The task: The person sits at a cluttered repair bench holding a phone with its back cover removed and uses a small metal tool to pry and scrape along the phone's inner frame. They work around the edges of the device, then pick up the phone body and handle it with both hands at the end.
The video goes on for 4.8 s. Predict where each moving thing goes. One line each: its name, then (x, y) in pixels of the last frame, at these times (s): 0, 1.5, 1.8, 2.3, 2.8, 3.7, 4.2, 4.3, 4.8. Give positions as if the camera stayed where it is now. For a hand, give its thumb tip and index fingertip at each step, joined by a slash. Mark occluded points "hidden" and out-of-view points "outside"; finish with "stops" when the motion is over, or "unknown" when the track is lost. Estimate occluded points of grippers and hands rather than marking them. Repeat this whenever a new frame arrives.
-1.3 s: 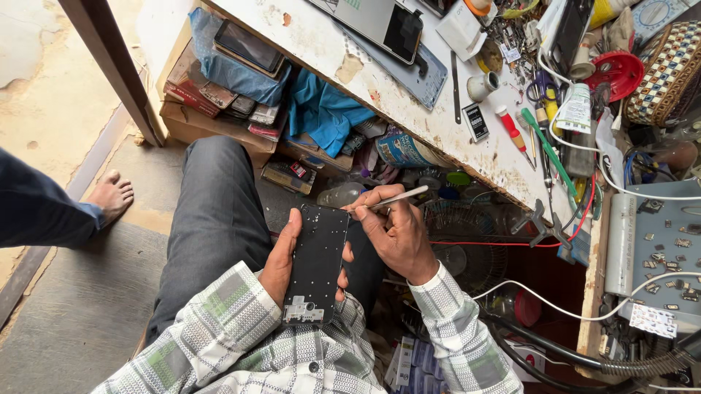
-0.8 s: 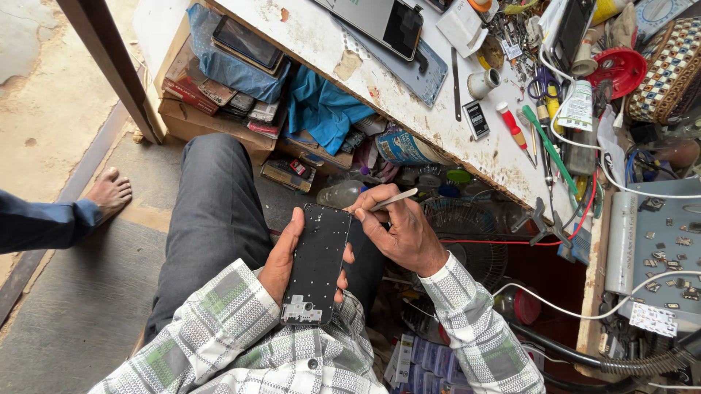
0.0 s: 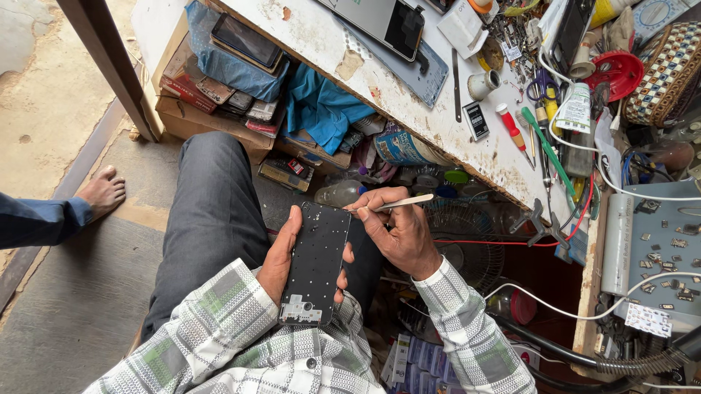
thin metal tweezers: (396, 202) (393, 215) (390, 210) (400, 211) (398, 216) (400, 228) (478, 215) (504, 196) (523, 144)
left hand: (291, 206)/(343, 241) (291, 213)/(346, 231) (296, 219)/(346, 233) (290, 213)/(346, 236) (299, 220)/(348, 230) (296, 221)/(343, 215) (281, 206)/(338, 199) stops
right hand: (363, 212)/(370, 204) (359, 213)/(370, 208) (356, 212)/(367, 208) (368, 213)/(380, 207) (364, 215)/(375, 212) (366, 224)/(379, 222) (439, 200)/(451, 198) (494, 189)/(498, 180) (521, 172)/(529, 171)

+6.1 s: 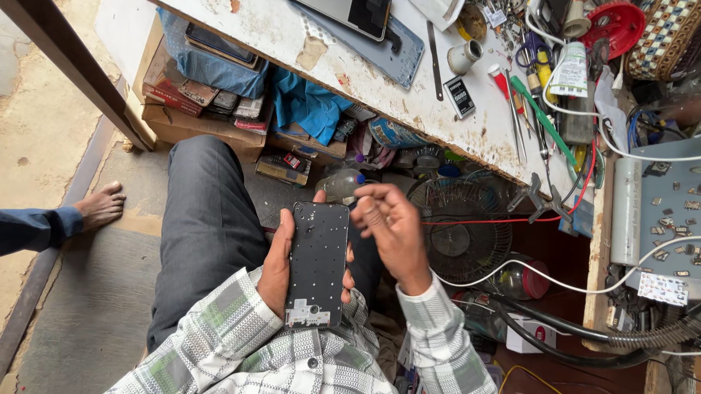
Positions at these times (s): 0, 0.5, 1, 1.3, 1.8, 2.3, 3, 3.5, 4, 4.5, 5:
black phone frame: (317, 265) (315, 263) (313, 252) (314, 256) (311, 261) (311, 257) stops
left hand: (280, 211)/(322, 191) (281, 221)/(288, 190) (258, 207)/(336, 231) (268, 211)/(326, 205) (275, 206)/(329, 217) (274, 199)/(338, 220) (274, 198)/(337, 215) (272, 205)/(325, 204) (275, 204)/(321, 193) (271, 202)/(331, 221) (272, 202)/(304, 176)
right hand: (363, 201)/(359, 195) (342, 250)/(344, 213) (355, 241)/(370, 201) (310, 294)/(298, 229) (325, 292)/(310, 234) (329, 274)/(312, 214) (377, 188)/(411, 171) (318, 286)/(300, 222) (323, 285)/(306, 219) (368, 238)/(368, 201) (313, 270)/(305, 198)

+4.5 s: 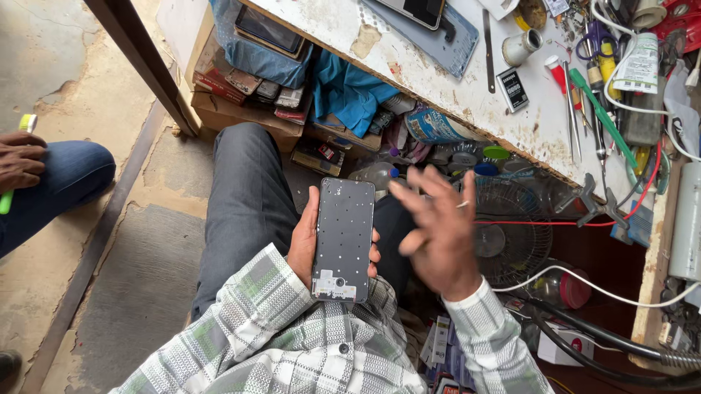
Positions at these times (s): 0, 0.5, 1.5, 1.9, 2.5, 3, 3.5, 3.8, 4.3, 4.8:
black phone frame: (343, 241) (345, 241) (346, 242) (344, 242) (346, 242) (344, 243) (344, 242) (335, 237) (336, 222) (338, 222)
left hand: (308, 190)/(366, 212) (312, 190)/(343, 166) (312, 192)/(331, 167) (311, 201)/(316, 168) (313, 207)/(317, 172) (307, 201)/(328, 172) (304, 196)/(364, 209) (297, 196)/(322, 169) (295, 176)/(358, 199) (304, 170)/(355, 186)
right hand: (404, 230)/(404, 194) (349, 258)/(343, 187) (344, 255)/(346, 211) (336, 231)/(331, 200) (338, 235)/(332, 202) (323, 262)/(326, 195) (376, 232)/(386, 215) (307, 305)/(317, 205) (366, 330)/(320, 271) (359, 297)/(324, 253)

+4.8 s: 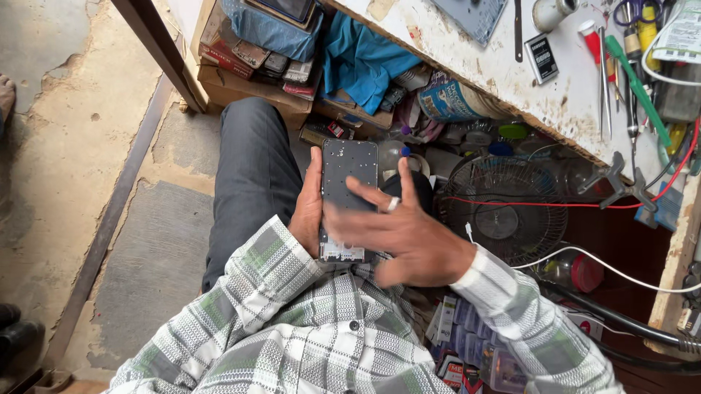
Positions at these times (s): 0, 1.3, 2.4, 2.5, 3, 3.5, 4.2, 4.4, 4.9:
black phone frame: (348, 201) (318, 190) (323, 170) (323, 170) (330, 170) (313, 159) (306, 161) (309, 167) (308, 168)
green toothbrush: (644, 88) (644, 88) (370, 241) (357, 237) (328, 180) (336, 207) (394, 217) (382, 214) (382, 235)
left hand: (314, 147)/(366, 165) (276, 141)/(341, 156) (267, 143)/(331, 134) (269, 146)/(332, 135) (281, 154)/(336, 143) (254, 140)/(325, 131) (244, 142)/(317, 134) (251, 142)/(320, 135) (246, 151)/(301, 125)
right hand: (369, 277)/(333, 232) (585, 131)/(589, 125) (373, 253)/(366, 231) (358, 247)/(353, 223) (336, 203)/(332, 178) (344, 226)/(337, 202) (397, 228)/(394, 222) (389, 228)/(384, 213) (384, 246)/(377, 227)

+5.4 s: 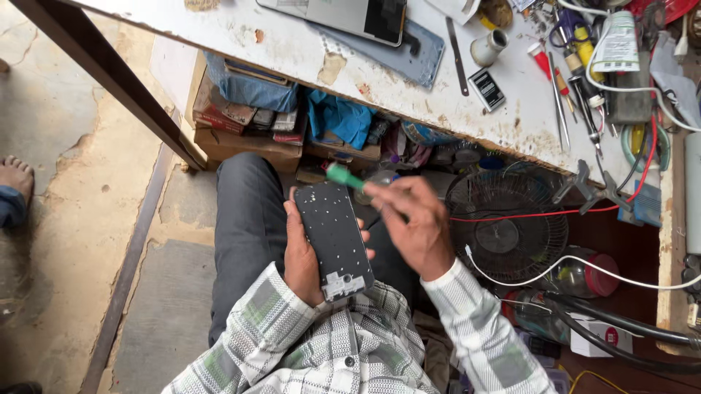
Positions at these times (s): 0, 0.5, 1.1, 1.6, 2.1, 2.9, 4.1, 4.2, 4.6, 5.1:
black phone frame: (334, 241) (336, 241) (349, 256) (358, 257) (360, 268) (367, 280) (375, 284) stops
green toothbrush: (368, 192) (376, 193) (628, 73) (598, 53) stops
left hand: (284, 204)/(345, 208) (293, 206)/(319, 183) (322, 205)/(374, 222) (329, 205)/(384, 226) (341, 214)/(389, 247) (348, 223)/(384, 226) (361, 225)/(401, 233) (363, 225)/(403, 233) (358, 228)/(391, 229) (361, 225)/(403, 261)
right hand: (381, 205)/(371, 188) (378, 206)/(371, 186) (635, 106)/(634, 83) (435, 202)/(441, 182) (369, 202)/(391, 207) (379, 219)/(381, 216) (419, 221)/(412, 207) (406, 226)/(401, 216) (403, 203)/(411, 216) (387, 230)/(392, 199)

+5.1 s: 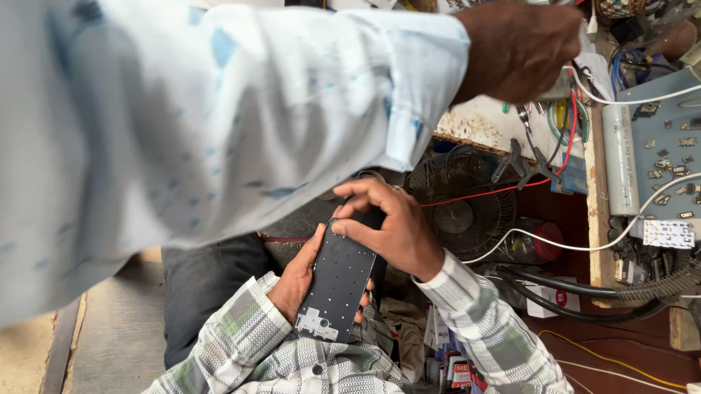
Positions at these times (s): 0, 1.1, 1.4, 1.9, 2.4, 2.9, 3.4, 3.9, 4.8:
left hand: (318, 224)/(364, 254) (311, 224)/(324, 201) (313, 228)/(325, 202) (315, 227)/(327, 203) (311, 219)/(334, 203) (313, 224)/(317, 200) (308, 220)/(332, 204) (310, 221)/(331, 201) (308, 226)/(317, 198)
right hand: (340, 226)/(342, 194) (341, 219)/(344, 183) (347, 219)/(348, 189) (346, 222)/(348, 193) (366, 197)/(363, 170) (342, 221)/(338, 196) (393, 181)/(399, 168) (347, 221)/(353, 199) (359, 219)/(378, 206)

